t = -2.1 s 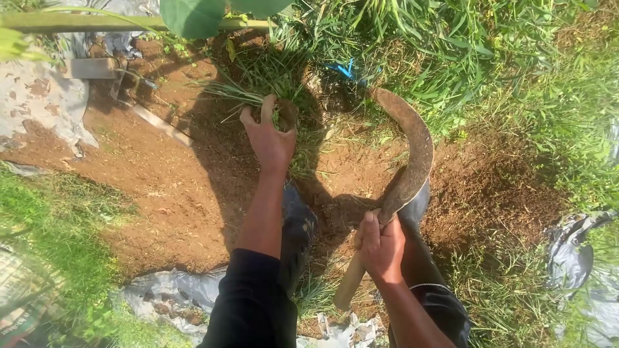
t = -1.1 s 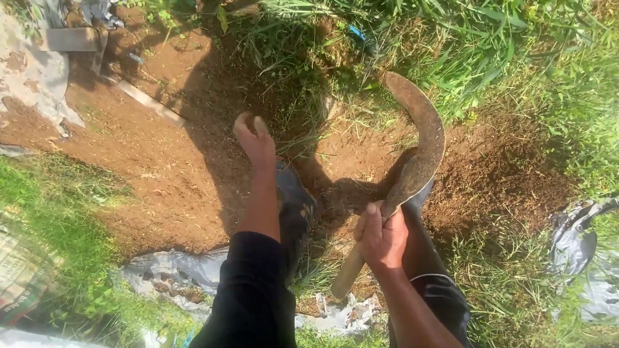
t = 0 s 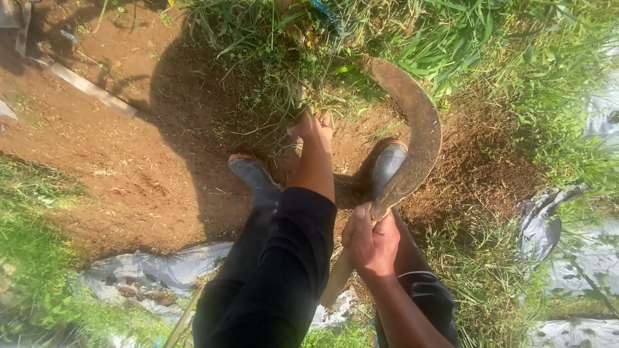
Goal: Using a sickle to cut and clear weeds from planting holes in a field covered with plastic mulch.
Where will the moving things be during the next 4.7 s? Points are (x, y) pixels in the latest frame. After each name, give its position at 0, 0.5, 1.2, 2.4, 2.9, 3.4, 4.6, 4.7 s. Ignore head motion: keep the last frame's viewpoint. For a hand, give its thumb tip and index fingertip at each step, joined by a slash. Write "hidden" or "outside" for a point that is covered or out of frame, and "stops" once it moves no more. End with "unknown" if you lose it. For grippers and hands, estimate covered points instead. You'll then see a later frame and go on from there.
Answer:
curved sickle with wooden handle: (406, 181) (412, 180) (407, 178) (398, 226) outside outside outside outside
handful of cut grass: (302, 95) (304, 82) (284, 67) (284, 67) hidden hidden hidden hidden
left hand: (284, 118)/(292, 110) (321, 95)/(298, 86) (221, 136)/(198, 143) (258, 145)/(253, 135) (308, 288)/(293, 252) (208, 336)/(206, 302) (106, 24)/outside outside
right hand: (364, 209)/(350, 226) (371, 204)/(358, 218) (366, 203)/(351, 229) (366, 245)/(360, 263) outside outside outside outside

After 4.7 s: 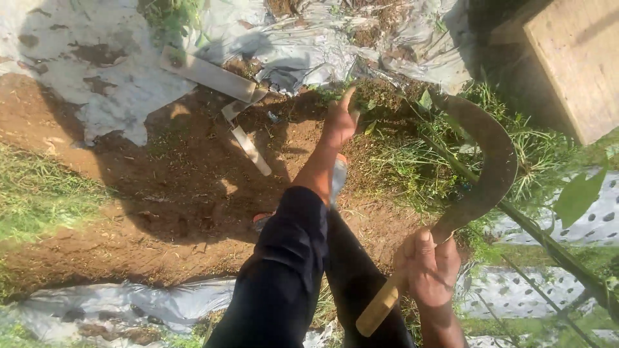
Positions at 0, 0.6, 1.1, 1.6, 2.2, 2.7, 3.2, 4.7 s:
curved sickle with wooden handle: (471, 206) (489, 205) (488, 180) (420, 155) (405, 147) (399, 145) (410, 150) (406, 153)
left hand: (354, 113)/(353, 85) (449, 118)/(446, 114) (376, 108)/(371, 101) (362, 103)/(354, 100) (359, 97)/(357, 102) (357, 106)/(355, 103) (349, 117)/(347, 116) (318, 77)/(324, 101)
right hand: (424, 236)/(418, 250) (436, 238)/(420, 262) (444, 201)/(428, 230) (406, 168)/(405, 180) (394, 162)/(393, 173) (395, 160)/(395, 172) (399, 162)/(398, 176) (391, 169)/(390, 184)

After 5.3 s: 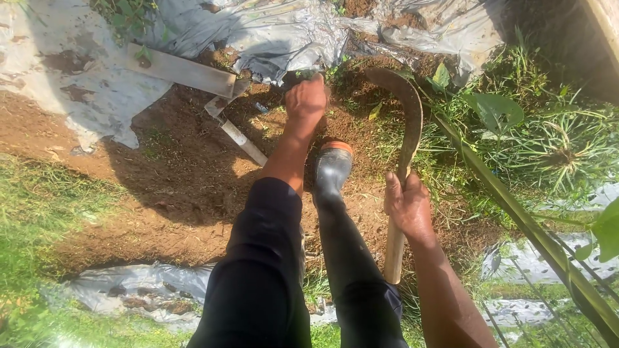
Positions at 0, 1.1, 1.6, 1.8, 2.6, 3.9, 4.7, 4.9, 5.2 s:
curved sickle with wooden handle: (408, 155) (408, 156) (410, 157) (416, 158) (419, 163) (434, 161) (436, 165) (435, 175) (415, 225)
small bunch of leafy weeds: (311, 75) (325, 70) (347, 101) (339, 120) (351, 95) (383, 86) (380, 88) (365, 115) (323, 170)
left hand: (321, 79)/(321, 90) (330, 77)/(325, 82) (342, 105)/(338, 102) (335, 131)/(334, 126) (362, 102)/(352, 107) (388, 90)/(384, 91) (381, 96)/(379, 87) (365, 110)/(366, 114) (329, 168)/(324, 164)
right hand: (387, 174)/(390, 190) (389, 175)/(388, 189) (390, 176)/(388, 186) (395, 175)/(390, 187) (396, 179)/(392, 193) (409, 176)/(400, 191) (411, 185)/(405, 184) (412, 190)/(405, 202) (406, 258)/(397, 257)

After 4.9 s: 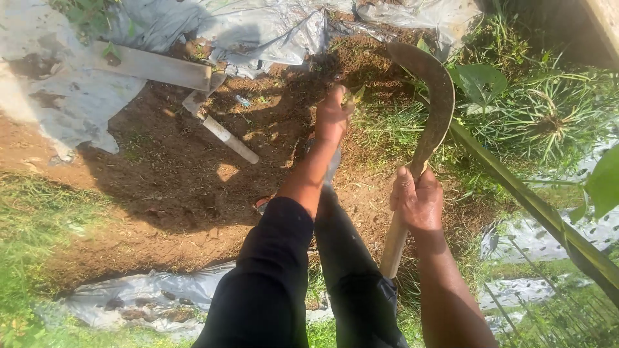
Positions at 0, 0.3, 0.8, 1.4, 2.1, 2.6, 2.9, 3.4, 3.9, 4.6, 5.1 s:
curved sickle with wooden handle: (426, 150) (409, 201) outside outside outside outside outside outside outside outside outside
small bunch of leafy weeds: (350, 97) (313, 156) (297, 266) outside hidden hidden hidden hidden hidden hidden hidden
left hand: (350, 92)/(352, 97) (319, 154)/(313, 151) (294, 266)/(286, 255) outside/(379, 340) outside outside outside outside outside outside outside
right hand: (404, 168)/(398, 181) (402, 235)/(393, 236) outside outside outside outside outside outside outside outside outside

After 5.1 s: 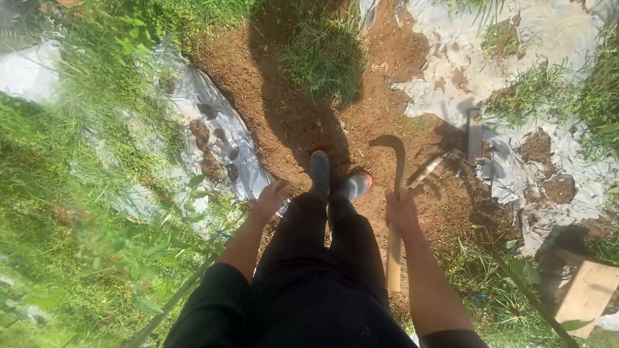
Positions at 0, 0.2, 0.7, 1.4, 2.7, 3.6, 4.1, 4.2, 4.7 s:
curved sickle with wooden handle: (398, 191) (405, 194) (383, 135) (350, 92) (356, 101) (367, 193) (379, 303) (376, 323) outside
large bundle of cut grass: (324, 58) (324, 58) (324, 58) (334, 68) (354, 67) (376, 140) (408, 271) (409, 294) outside
left hand: (290, 186)/(287, 184) (297, 181)/(293, 179) (289, 87)/(279, 85) (308, 37)/(291, 34) (350, 35)/(340, 45) (368, 114)/(361, 118) (444, 281)/(414, 247) (452, 314)/(424, 273) outside
right hand: (384, 191)/(386, 208) (395, 194)/(394, 206) (371, 135)/(373, 149) (341, 92)/(338, 98) (350, 102)/(347, 106) (369, 191)/(362, 188) (376, 295)/(366, 293) (372, 316)/(363, 312) outside

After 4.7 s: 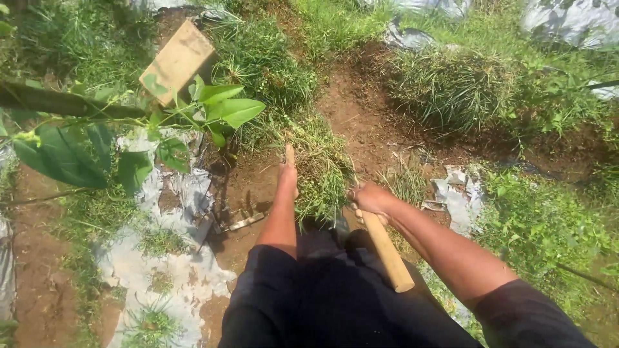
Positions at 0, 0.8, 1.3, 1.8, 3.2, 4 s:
curved sickle with wooden handle: (358, 189) (364, 110) (343, 49) (294, 34) (282, 42) (339, 13)
large bundle of cut grass: (317, 169) (326, 109) (310, 73) (275, 57) (252, 83) (250, 86)
left hand: (289, 145)/(286, 165) (301, 74)/(296, 94) (271, 29)/(268, 59) (235, 20)/(242, 52) (242, 71)/(234, 70) (305, 119)/(303, 121)
right hand: (354, 193)/(353, 200) (361, 115)/(361, 120) (341, 55)/(344, 62) (293, 40)/(294, 48) (281, 45)/(289, 53) (341, 25)/(351, 33)

